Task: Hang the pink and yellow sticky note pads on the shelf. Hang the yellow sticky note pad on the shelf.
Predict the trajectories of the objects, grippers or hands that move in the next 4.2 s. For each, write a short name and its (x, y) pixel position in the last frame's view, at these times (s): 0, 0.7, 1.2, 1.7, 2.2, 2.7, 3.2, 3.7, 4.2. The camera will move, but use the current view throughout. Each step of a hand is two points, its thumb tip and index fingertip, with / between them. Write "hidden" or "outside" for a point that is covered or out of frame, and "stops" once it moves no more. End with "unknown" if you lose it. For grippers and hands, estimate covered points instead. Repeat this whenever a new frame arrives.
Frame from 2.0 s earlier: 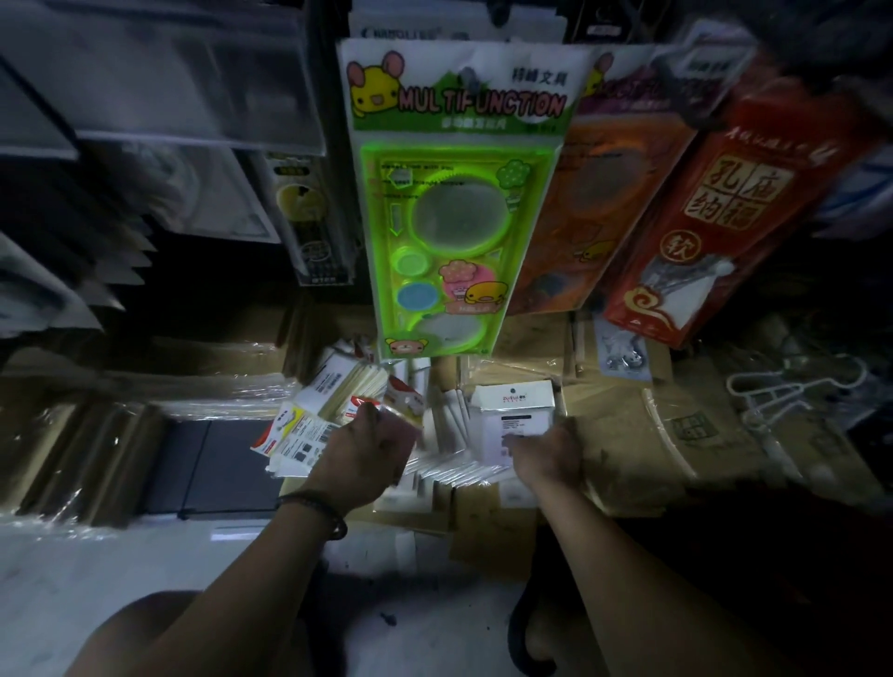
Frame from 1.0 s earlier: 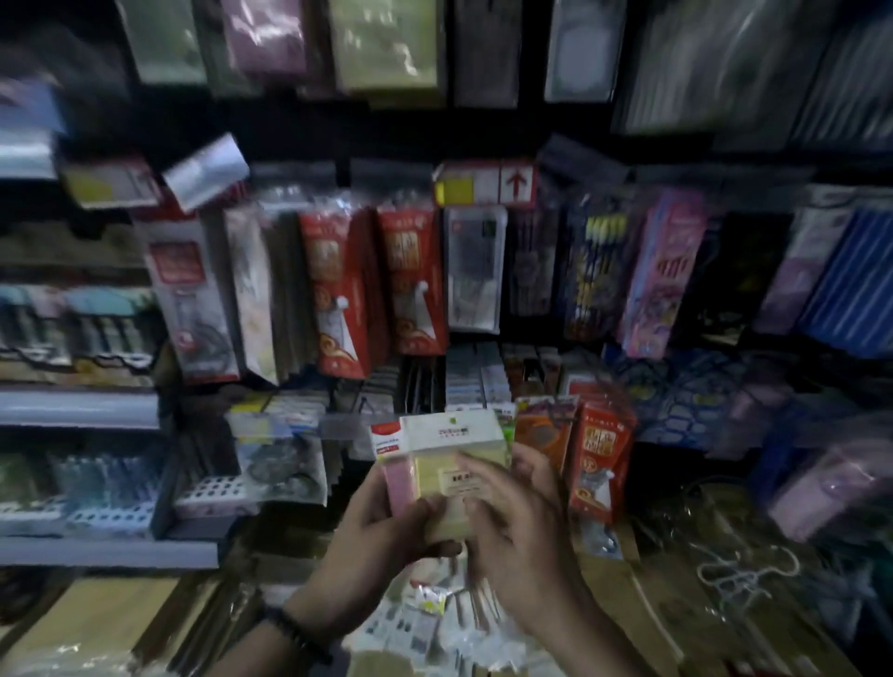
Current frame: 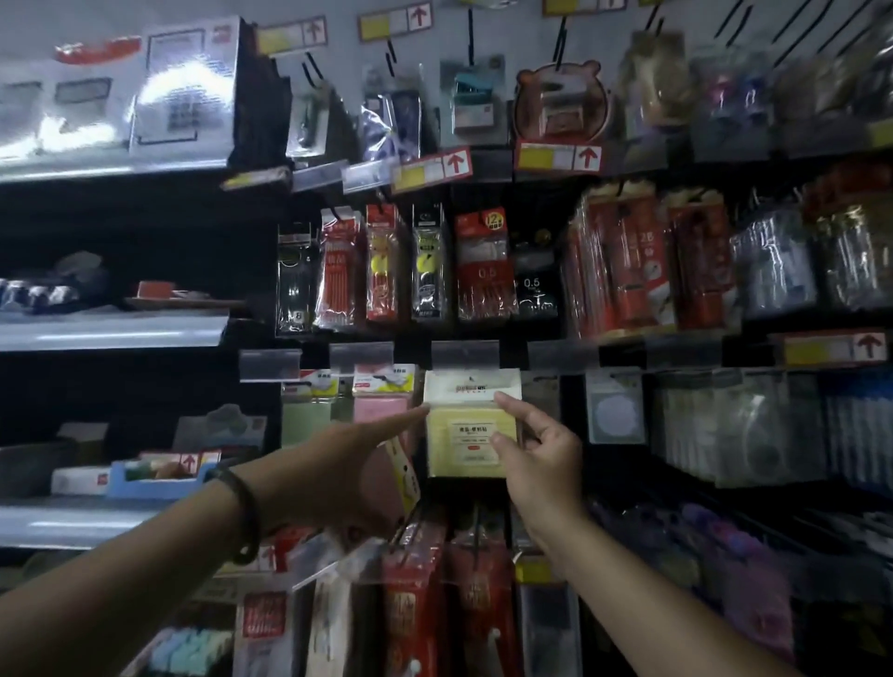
pink sticky note pad: (408, 546) (406, 469) (405, 488) (376, 456) (375, 417) stops
right hand: (493, 437)/(493, 397) (489, 417)/(488, 381) (485, 434)/(492, 373) (414, 449)/(425, 429) (399, 407)/(388, 388) (387, 414)/(389, 389) (389, 475)/(390, 430) outside outside

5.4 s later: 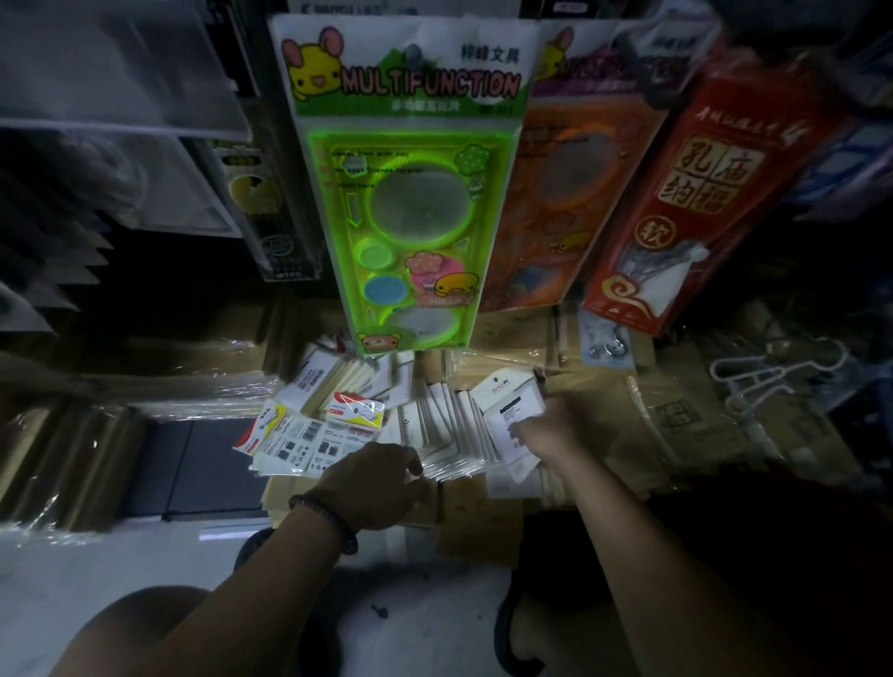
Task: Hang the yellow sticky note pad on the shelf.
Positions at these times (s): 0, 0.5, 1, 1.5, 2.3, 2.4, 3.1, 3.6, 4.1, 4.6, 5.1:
yellow sticky note pad: hidden (418, 463) (142, 502) hidden hidden hidden hidden hidden hidden hidden hidden
white sticky note pad: (511, 416) (478, 466) hidden hidden hidden hidden hidden hidden hidden hidden hidden
left hand: (429, 478)/(419, 470) (449, 483)/(458, 458) unknown
right hand: (514, 434)/(514, 428) (483, 479)/(476, 456) (439, 641)/(366, 616) unknown

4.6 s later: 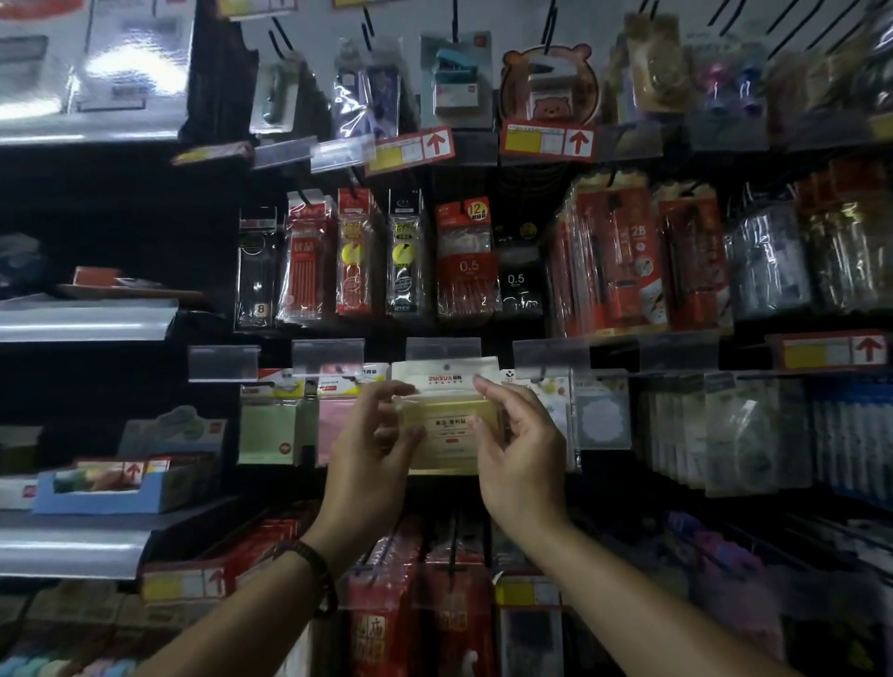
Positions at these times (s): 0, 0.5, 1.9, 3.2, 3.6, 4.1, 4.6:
left hand: (417, 427)/(412, 393) (408, 415)/(417, 368) outside outside outside outside outside
right hand: (473, 416)/(476, 378) (467, 406)/(469, 370) outside outside outside outside outside

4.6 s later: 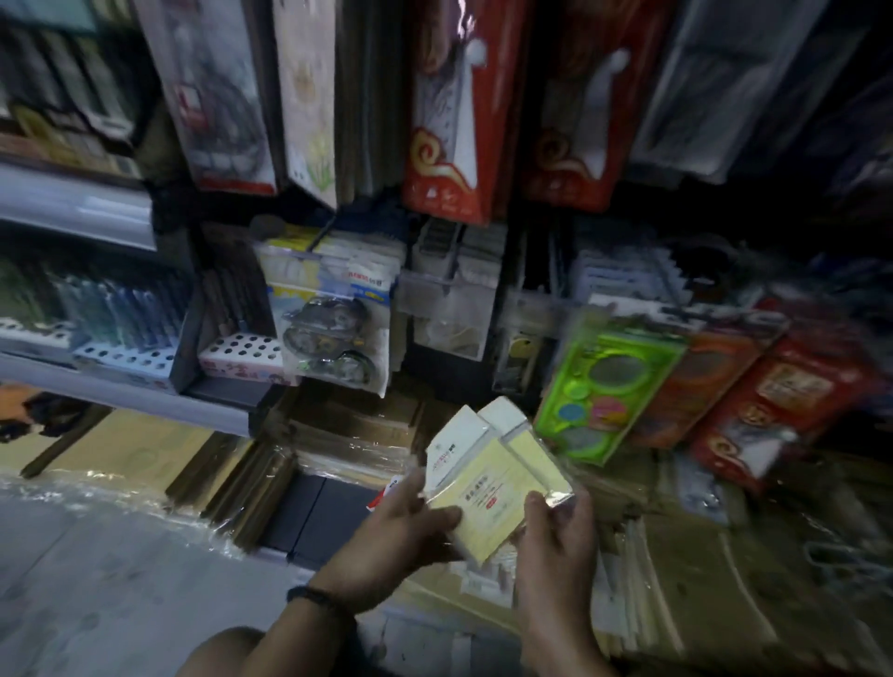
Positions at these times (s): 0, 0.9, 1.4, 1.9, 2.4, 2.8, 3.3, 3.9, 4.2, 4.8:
yellow sticky note pad: (530, 449) (401, 8) outside outside outside outside outside outside outside outside

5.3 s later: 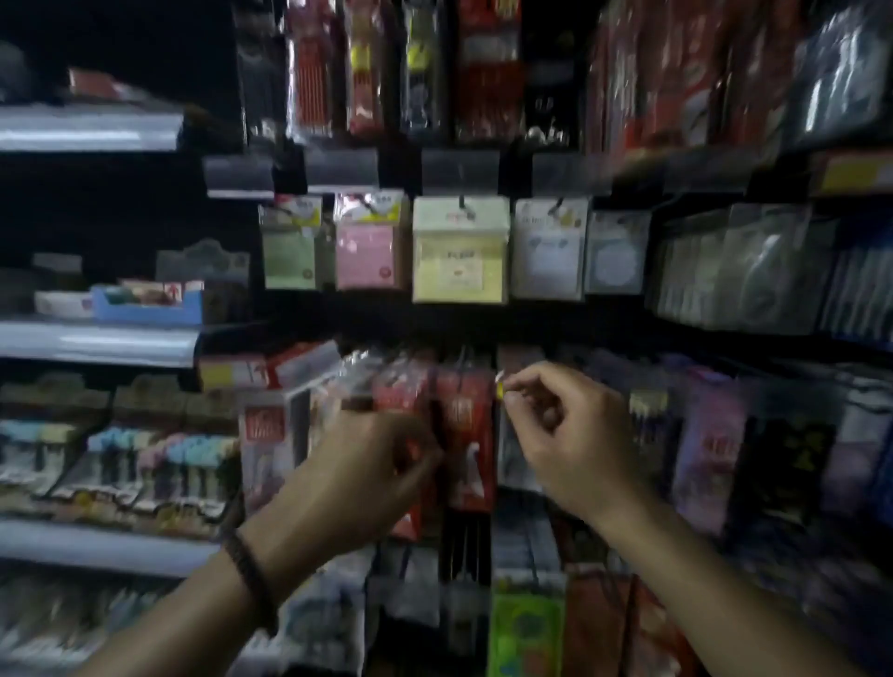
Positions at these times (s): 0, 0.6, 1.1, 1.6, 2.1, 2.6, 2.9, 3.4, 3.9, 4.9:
yellow sticky note pad: hidden hidden outside outside outside outside outside outside (441, 468) (461, 232)
yellow sticky note pad: hidden hidden hidden hidden hidden outside outside outside (345, 486) (378, 304)
left hand: (438, 446)/(438, 454) outside outside outside outside outside outside outside (399, 508)/(390, 466) (390, 301)/(439, 187)
right hand: (513, 388)/(509, 394) outside outside outside outside outside outside outside (470, 503)/(464, 431) (479, 251)/(481, 200)

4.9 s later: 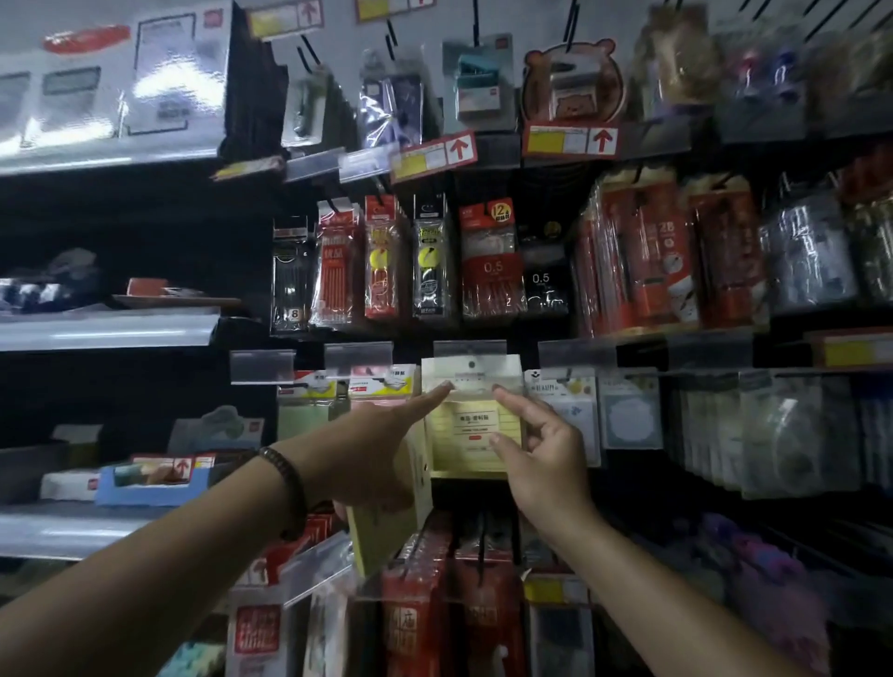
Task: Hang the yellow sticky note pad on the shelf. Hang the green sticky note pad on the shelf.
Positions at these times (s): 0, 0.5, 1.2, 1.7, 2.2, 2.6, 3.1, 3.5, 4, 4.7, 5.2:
yellow sticky note pad: (473, 417) (474, 424) (472, 426) (497, 386) hidden hidden hidden hidden hidden hidden hidden
yellow sticky note pad: (391, 510) (391, 499) (401, 523) (447, 452) (466, 425) (472, 427) (474, 428) (471, 459) hidden hidden hidden
left hand: (403, 494)/(450, 376) (408, 485)/(457, 375) (402, 487)/(437, 423) (430, 457)/(436, 421) (439, 434)/(437, 401) (444, 429)/(443, 383) (448, 461)/(442, 393) outside outside outside outside
right hand: (492, 435)/(491, 387) (494, 441)/(493, 395) (491, 461)/(485, 394) (484, 466)/(501, 404) (502, 440)/(508, 392) (510, 431)/(512, 387) (500, 469)/(507, 402) outside outside outside outside

